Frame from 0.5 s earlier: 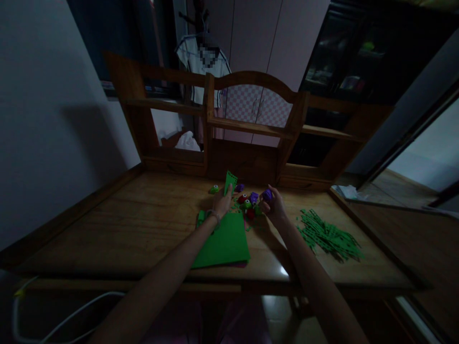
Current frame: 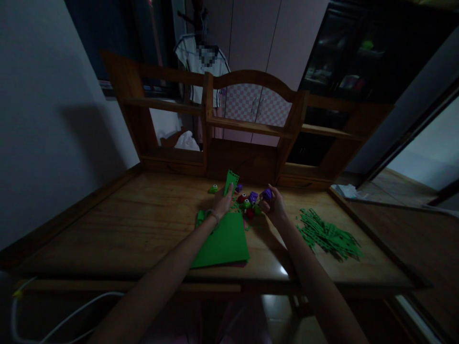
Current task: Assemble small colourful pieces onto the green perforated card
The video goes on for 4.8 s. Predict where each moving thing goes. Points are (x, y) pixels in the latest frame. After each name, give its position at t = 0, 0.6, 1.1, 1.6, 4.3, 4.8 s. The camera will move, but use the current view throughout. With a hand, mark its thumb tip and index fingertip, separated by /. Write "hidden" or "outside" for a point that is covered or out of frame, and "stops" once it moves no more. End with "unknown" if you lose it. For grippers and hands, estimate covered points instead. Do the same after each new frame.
green perforated card: (231, 183) (232, 183) (232, 185) (236, 187) (239, 190) (240, 191)
small purple piece: (268, 194) (265, 192) (261, 190) (256, 191) (253, 193) (253, 194)
right hand: (271, 185)/(264, 198) (269, 186)/(268, 198) (260, 190)/(262, 193) (252, 198)/(254, 191) (250, 199)/(251, 194) (250, 199)/(250, 195)

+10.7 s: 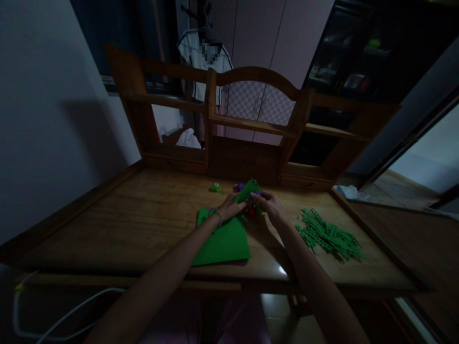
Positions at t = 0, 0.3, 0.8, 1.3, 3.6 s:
small purple piece: (257, 195) (256, 194) (256, 195) (265, 191) (278, 189)
left hand: (251, 201)/(252, 201) (250, 199)/(251, 202) (247, 193)/(247, 195) (248, 193)/(249, 191) unknown
right hand: (254, 195)/(254, 197) (253, 197)/(253, 198) (259, 189)/(256, 193) (272, 183)/(263, 191) (287, 183)/(275, 193)

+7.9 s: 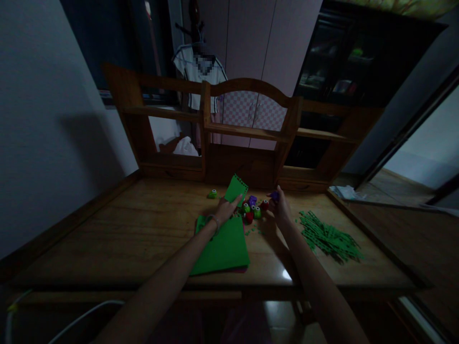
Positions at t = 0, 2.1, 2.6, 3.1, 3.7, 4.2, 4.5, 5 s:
green perforated card: (235, 190) (235, 190) (235, 190) (233, 188) (224, 186) stops
left hand: (241, 197)/(242, 196) (242, 196)/(242, 203) (241, 196)/(242, 199) (240, 194)/(242, 197) (231, 191)/(232, 199) unknown
right hand: (280, 188)/(270, 197) (254, 202)/(255, 205) (261, 200)/(258, 198) (259, 200)/(258, 200) (256, 198)/(254, 195) (240, 212)/(238, 199) (239, 216)/(240, 201) (238, 216)/(235, 210)

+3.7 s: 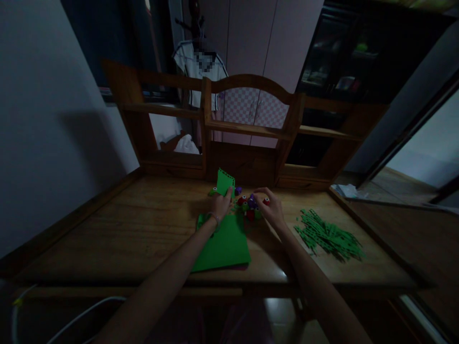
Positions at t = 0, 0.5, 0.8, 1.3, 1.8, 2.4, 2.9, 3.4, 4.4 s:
right hand: (257, 197)/(255, 193) (241, 210)/(239, 197) (240, 214)/(241, 199) (239, 214)/(236, 208) (238, 215)/(236, 214) (245, 203)/(241, 202) (255, 199)/(253, 197) (265, 191)/(267, 186) (267, 192)/(266, 187)

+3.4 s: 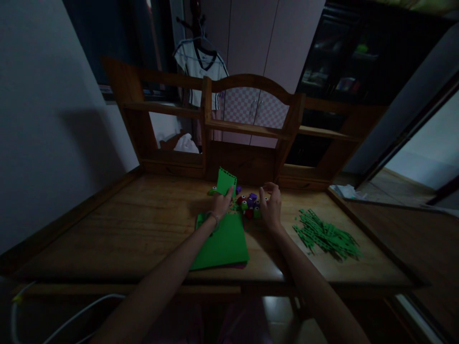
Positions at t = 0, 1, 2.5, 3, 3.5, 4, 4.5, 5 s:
small green piece with eye: (244, 204) (244, 204) (244, 204) (244, 204) (243, 203) (243, 202) (242, 201) (260, 188)
left hand: (233, 188)/(234, 197) (244, 193)/(239, 204) (244, 194)/(238, 205) (242, 192)/(237, 203) (240, 190)/(236, 200) stops
right hand: (264, 191)/(266, 186) (266, 192)/(266, 187) (265, 191)/(264, 188) (261, 193)/(260, 190) (244, 205)/(245, 200) (242, 207)/(239, 203) (243, 205)/(241, 199) (264, 189)/(262, 185)

